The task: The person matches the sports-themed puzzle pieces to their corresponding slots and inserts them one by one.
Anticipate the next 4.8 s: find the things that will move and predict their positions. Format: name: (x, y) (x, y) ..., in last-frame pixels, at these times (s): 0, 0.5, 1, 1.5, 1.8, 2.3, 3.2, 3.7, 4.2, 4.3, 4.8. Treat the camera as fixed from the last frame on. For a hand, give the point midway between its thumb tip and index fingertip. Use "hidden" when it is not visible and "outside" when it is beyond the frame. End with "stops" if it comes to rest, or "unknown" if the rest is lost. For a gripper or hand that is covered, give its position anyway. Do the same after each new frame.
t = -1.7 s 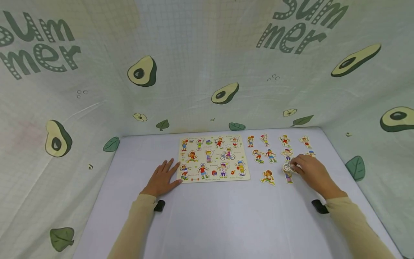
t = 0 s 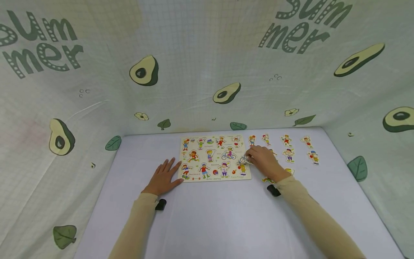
cyclist puzzle piece: (246, 158) (240, 156) (232, 154) (229, 154) stops
right hand: (249, 160) (242, 157) (234, 156) (230, 154) (229, 154) (228, 154) (232, 154) (255, 155) (279, 163) (283, 165) (294, 175)

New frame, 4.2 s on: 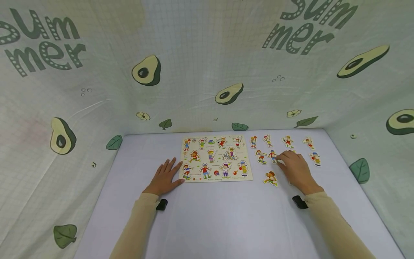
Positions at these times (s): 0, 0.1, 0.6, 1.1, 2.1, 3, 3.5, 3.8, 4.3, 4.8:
blond child in purple puzzle piece: (291, 176) (291, 176) (291, 176) (292, 177) (287, 174) (247, 162) (231, 159) (225, 157) (217, 156) (213, 155)
right hand: (281, 164) (285, 166) (296, 177) (297, 181) (291, 175) (248, 163) (231, 159) (225, 157) (216, 155) (213, 155)

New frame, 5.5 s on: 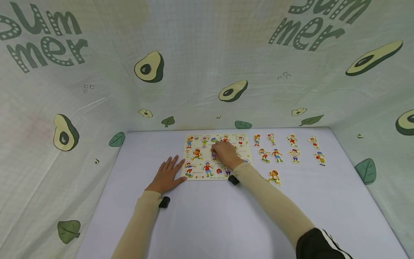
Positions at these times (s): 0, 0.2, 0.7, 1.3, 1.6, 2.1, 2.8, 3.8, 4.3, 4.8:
runner puzzle piece: (275, 177) (275, 177) (275, 177) (275, 177) (275, 177) (275, 177) (274, 177) (273, 177) (266, 170) (253, 166)
right hand: (214, 154) (214, 153) (214, 153) (231, 155) (248, 158) (270, 164) (277, 175) (277, 179) (269, 172) (256, 166)

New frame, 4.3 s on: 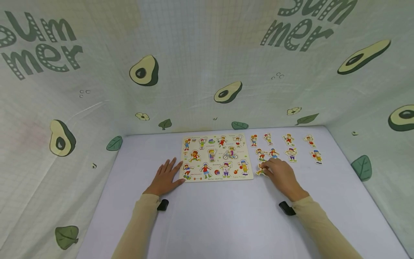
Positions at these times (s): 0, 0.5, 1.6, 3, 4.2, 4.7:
runner puzzle piece: (263, 169) (250, 165) (216, 159) (194, 156) stops
right hand: (266, 172) (253, 166) (216, 161) (193, 157) (209, 155) (236, 154)

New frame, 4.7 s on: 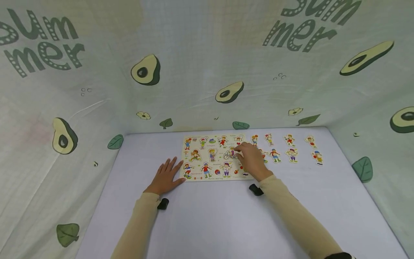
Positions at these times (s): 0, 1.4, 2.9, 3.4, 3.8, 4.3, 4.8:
skateboarder puzzle piece: (264, 156) (264, 156) (252, 157) (230, 162) (214, 166) (199, 170) (189, 171)
right hand: (237, 154) (268, 155) (255, 154) (231, 161) (213, 165) (198, 168) (188, 169)

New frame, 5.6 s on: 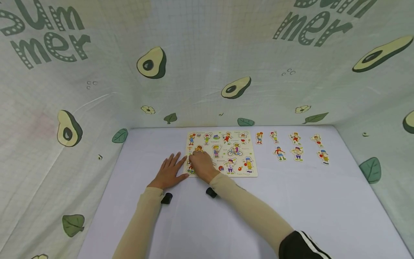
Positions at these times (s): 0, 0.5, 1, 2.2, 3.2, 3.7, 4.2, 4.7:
red-shirted skater puzzle piece: (280, 153) (280, 153) (280, 153) hidden (280, 154) (279, 154) (271, 151) (254, 154)
right hand: (191, 165) (196, 164) (224, 160) (278, 157) (282, 154) (282, 153) (273, 150) (255, 154)

